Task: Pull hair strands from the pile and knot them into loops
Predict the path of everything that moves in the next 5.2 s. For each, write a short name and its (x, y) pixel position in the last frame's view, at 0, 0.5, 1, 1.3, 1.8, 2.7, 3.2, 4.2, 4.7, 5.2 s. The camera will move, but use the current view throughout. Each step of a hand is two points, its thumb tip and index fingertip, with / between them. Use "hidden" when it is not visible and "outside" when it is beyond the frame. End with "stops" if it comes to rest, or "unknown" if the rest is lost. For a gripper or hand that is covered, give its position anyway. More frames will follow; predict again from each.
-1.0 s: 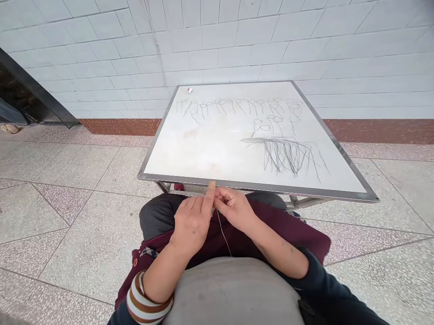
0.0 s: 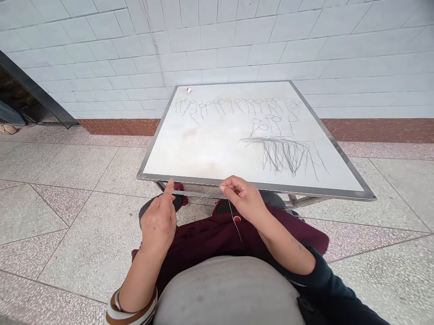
thin pale hair strand: (221, 188) (211, 199) (210, 202) (208, 204) (208, 204) (206, 205) (213, 191) (201, 207) stops
left hand: (169, 202)/(170, 181) (202, 203)/(200, 183) (204, 204)/(201, 184) (203, 206)/(201, 184) (205, 209)/(204, 188) (205, 211)/(200, 189) (194, 213)/(191, 189) (197, 209)/(193, 189) (198, 209)/(189, 188) (200, 207)/(189, 188)
right hand: (222, 189)/(222, 192) (213, 198)/(211, 201) (214, 201)/(209, 203) (212, 203)/(207, 206) (215, 202)/(209, 207) (213, 202)/(206, 203) (219, 192)/(216, 194) (204, 208)/(204, 211) (206, 210)/(199, 213) (208, 209)/(201, 213)

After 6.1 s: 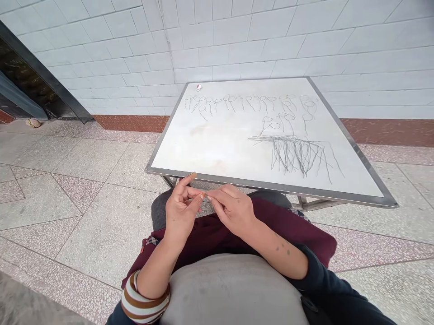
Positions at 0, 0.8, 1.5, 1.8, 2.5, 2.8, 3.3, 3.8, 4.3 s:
thin pale hair strand: (205, 195) (201, 199) (192, 193) (197, 187) (190, 189) (192, 190) (192, 192) (195, 192) (219, 169)
left hand: (204, 194)/(195, 175) (198, 189)/(195, 175) (171, 172)/(166, 161) (169, 171)/(164, 159) (186, 173)/(181, 160) (187, 172)/(183, 160) (177, 171)/(172, 159) (190, 180)/(187, 165) (189, 176)/(186, 168)
right hand: (213, 197)/(205, 197) (207, 198)/(206, 204) (212, 205)/(213, 211) (222, 190)/(216, 192) (203, 189)/(196, 189) (205, 189)/(199, 189) (210, 195)/(203, 196) (205, 190)/(202, 189) (220, 172)/(218, 177)

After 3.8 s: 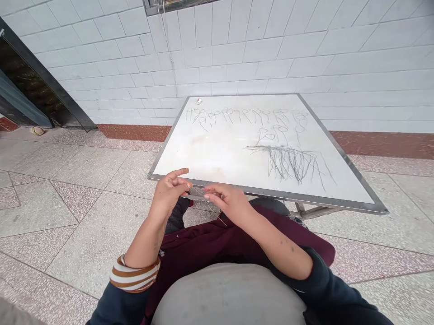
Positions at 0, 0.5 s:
thin pale hair strand: (198, 196) (220, 175)
right hand: (208, 195)/(205, 194) (222, 178)/(220, 183)

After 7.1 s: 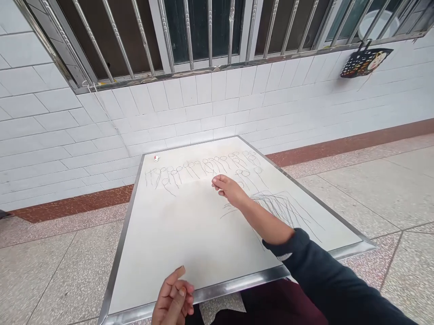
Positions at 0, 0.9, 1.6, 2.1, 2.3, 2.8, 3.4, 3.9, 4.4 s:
thin pale hair strand: hidden (207, 306) outside outside outside outside outside outside outside
right hand: (214, 181)/(214, 186) outside outside outside/(220, 324) outside outside outside outside outside

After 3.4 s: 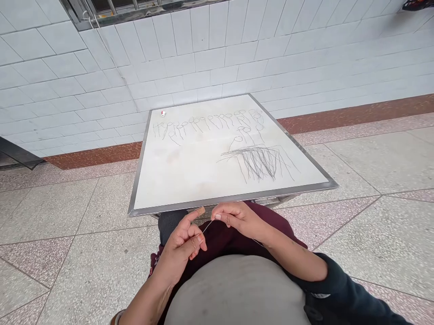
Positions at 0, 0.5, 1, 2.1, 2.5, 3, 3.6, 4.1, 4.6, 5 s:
thin pale hair strand: (214, 218) (216, 204) (215, 207) (213, 207) (204, 217) (196, 216) (195, 218) (204, 211) (203, 215) (203, 217)
left hand: (202, 232)/(202, 211) (180, 220)/(176, 203) (204, 222)/(199, 200) (192, 223)/(183, 199) (195, 224)/(189, 200) (191, 223)/(184, 199) (192, 223)/(186, 201) (188, 225)/(178, 203) (195, 222)/(186, 200) (191, 227)/(189, 201)
right hand: (217, 215)/(212, 222) (220, 200)/(216, 205) (217, 205)/(212, 209) (214, 206)/(210, 210) (206, 213)/(200, 214) (198, 213)/(195, 218) (199, 213)/(197, 219) (204, 208)/(201, 212) (204, 210)/(200, 214) (205, 213)/(200, 219)

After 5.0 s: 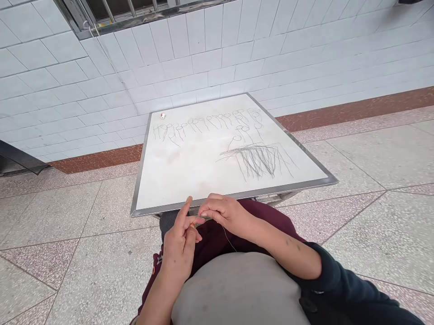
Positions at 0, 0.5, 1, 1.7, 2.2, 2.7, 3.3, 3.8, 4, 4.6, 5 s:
thin pale hair strand: (203, 215) (204, 214) (204, 223) (200, 221) (199, 221) (196, 223) (191, 220) (190, 215) (188, 219) (181, 208) (193, 219)
left hand: (191, 225)/(189, 199) (186, 223)/(179, 200) (190, 218)/(181, 198) (191, 212)/(181, 195) (191, 212)/(180, 194) (183, 212)/(171, 194) (185, 213)/(175, 197) (185, 213)/(177, 199) (179, 211)/(169, 198) (170, 240)/(153, 232) (191, 212)/(188, 201)
right hand: (204, 210)/(200, 216) (203, 212)/(199, 211) (202, 219)/(201, 216) (201, 217)/(198, 216) (200, 218)/(198, 217) (197, 222)/(193, 222) (200, 223)/(191, 223) (201, 222)/(188, 218) (199, 223)/(190, 223) (203, 217)/(197, 219) (201, 224)/(197, 229)

